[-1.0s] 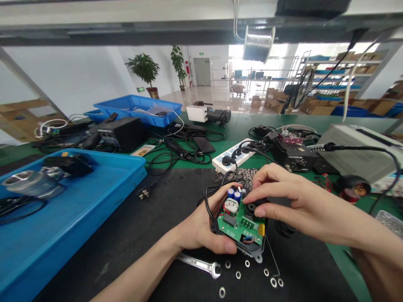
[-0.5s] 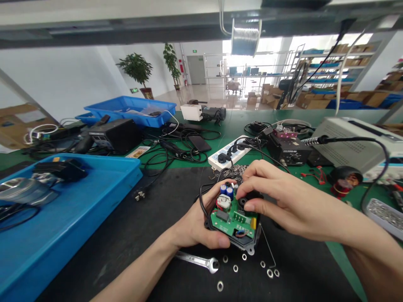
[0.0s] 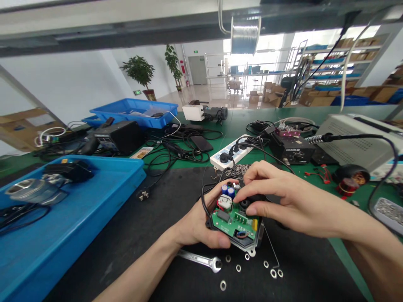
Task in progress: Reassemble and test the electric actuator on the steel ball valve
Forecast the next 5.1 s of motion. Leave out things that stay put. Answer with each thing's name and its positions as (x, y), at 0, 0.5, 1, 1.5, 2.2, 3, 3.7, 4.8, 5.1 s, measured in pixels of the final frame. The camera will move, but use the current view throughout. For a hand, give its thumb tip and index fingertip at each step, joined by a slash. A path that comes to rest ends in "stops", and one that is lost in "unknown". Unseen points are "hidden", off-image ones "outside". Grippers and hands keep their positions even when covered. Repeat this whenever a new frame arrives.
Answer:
steel ball valve with black electric actuator: (235, 218) (236, 218) (239, 219) (238, 216) (243, 210) (239, 211) (239, 213) stops
left hand: (230, 250)/(238, 183) (230, 248)/(237, 182) (231, 248)/(237, 181) (231, 238)/(237, 181) (238, 223)/(237, 180) (237, 230)/(236, 180) (234, 201)/(234, 184) (240, 227)/(235, 185) (242, 223)/(233, 186)
right hand: (251, 214)/(237, 205) (249, 213)/(239, 204) (248, 212)/(240, 201) (246, 204)/(238, 199) (253, 254)/(258, 191) (245, 240)/(245, 211) (239, 243)/(244, 219) (239, 248)/(243, 221) (237, 247)/(244, 223)

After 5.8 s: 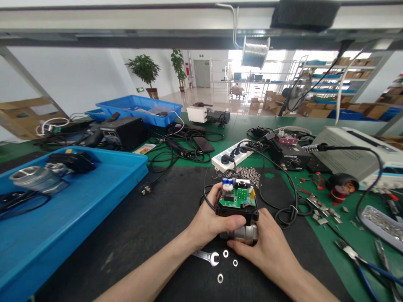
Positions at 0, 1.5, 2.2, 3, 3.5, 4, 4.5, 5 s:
steel ball valve with black electric actuator: (239, 213) (236, 215) (233, 232) (231, 231) (232, 230) (235, 229) (237, 218) (233, 219)
left hand: (245, 221)/(235, 185) (241, 230)/(240, 189) (210, 265)/(236, 191) (203, 264)/(237, 198) (205, 265)/(238, 197) (211, 260)/(238, 200) (236, 202)/(229, 198) (233, 197)/(231, 202)
right hand: (235, 239)/(242, 222) (237, 244)/(238, 223) (241, 251)/(242, 239) (240, 251)/(242, 238) (239, 249)/(241, 238) (237, 255)/(242, 235) (240, 250)/(242, 214) (238, 247)/(246, 205)

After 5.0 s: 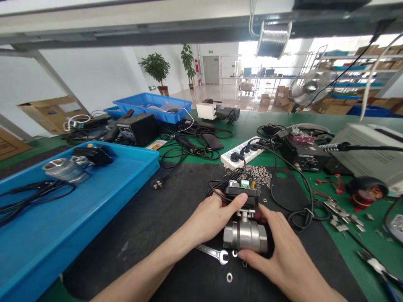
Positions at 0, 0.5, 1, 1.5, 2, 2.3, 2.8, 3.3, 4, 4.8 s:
small steel washer: hidden hidden (286, 274) (281, 259) (275, 243) (272, 234) hidden hidden hidden hidden
left hand: (245, 196)/(241, 201) (239, 198)/(229, 209) (233, 194)/(216, 213) outside (225, 275)/(229, 279) (226, 278)/(229, 284) (238, 215)/(241, 213) (235, 216)/(241, 217) (238, 215)/(242, 215) (242, 251)/(243, 245)
right hand: (248, 247)/(258, 205) (248, 243)/(256, 205) (297, 277)/(298, 270) (294, 282)/(293, 280) (295, 276)/(291, 282) (275, 233)/(276, 237) (257, 216)/(255, 219) (255, 216)/(253, 218) (263, 214)/(255, 217) (304, 289)/(295, 292)

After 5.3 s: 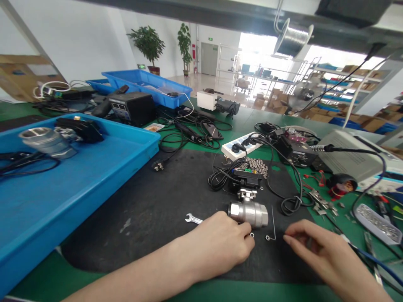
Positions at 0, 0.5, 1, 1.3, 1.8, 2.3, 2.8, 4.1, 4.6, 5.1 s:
small steel washer: (285, 237) (254, 197) hidden hidden hidden hidden hidden hidden hidden hidden
left hand: (242, 246)/(244, 248) (242, 196)/(248, 194) (241, 199)/(246, 198) (243, 197)/(246, 196) (243, 198)/(249, 197) (241, 198)/(246, 196) (242, 198)/(244, 196) (227, 197)/(226, 196) stops
right hand: (288, 238)/(287, 240) (257, 197)/(257, 200) (255, 195)/(256, 198) (256, 195)/(256, 201) (258, 194)/(255, 203) (257, 196)/(253, 202) (251, 198)/(252, 203) (254, 195)/(256, 200) stops

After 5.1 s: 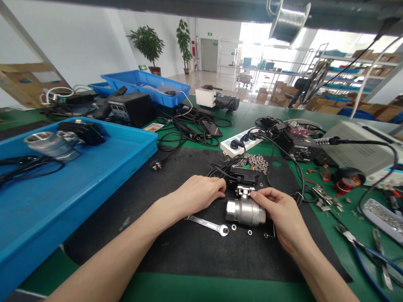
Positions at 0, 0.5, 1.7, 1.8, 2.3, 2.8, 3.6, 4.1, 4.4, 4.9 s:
left hand: (224, 195)/(222, 193) (228, 194)/(228, 192) (238, 197)/(244, 194) (236, 196)/(245, 192) (235, 195)/(244, 191) (230, 193)/(242, 187) (246, 201)/(252, 197) (250, 212)/(255, 194) stops

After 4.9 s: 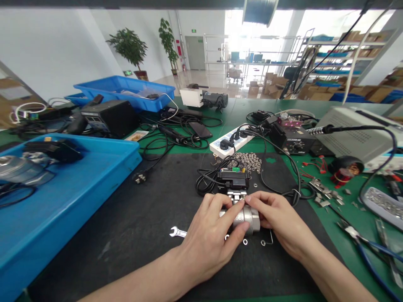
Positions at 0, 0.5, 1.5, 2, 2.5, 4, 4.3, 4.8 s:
silver open-end wrench: (178, 232) (178, 232) (178, 232) (178, 232) (178, 232) (178, 232) (199, 243) (189, 254)
left hand: (242, 224)/(247, 201) (242, 225)/(247, 202) (243, 226)/(247, 201) (246, 230)/(250, 200) (236, 218)/(234, 202) (222, 205)/(227, 199) (187, 230)/(190, 222) (169, 260)/(172, 265)
right hand: (246, 196)/(244, 205) (247, 196)/(245, 204) (246, 197)/(245, 204) (248, 196)/(246, 204) (246, 198)/(245, 206) (246, 195)/(246, 207) (251, 196)/(250, 206) (273, 238)/(274, 234)

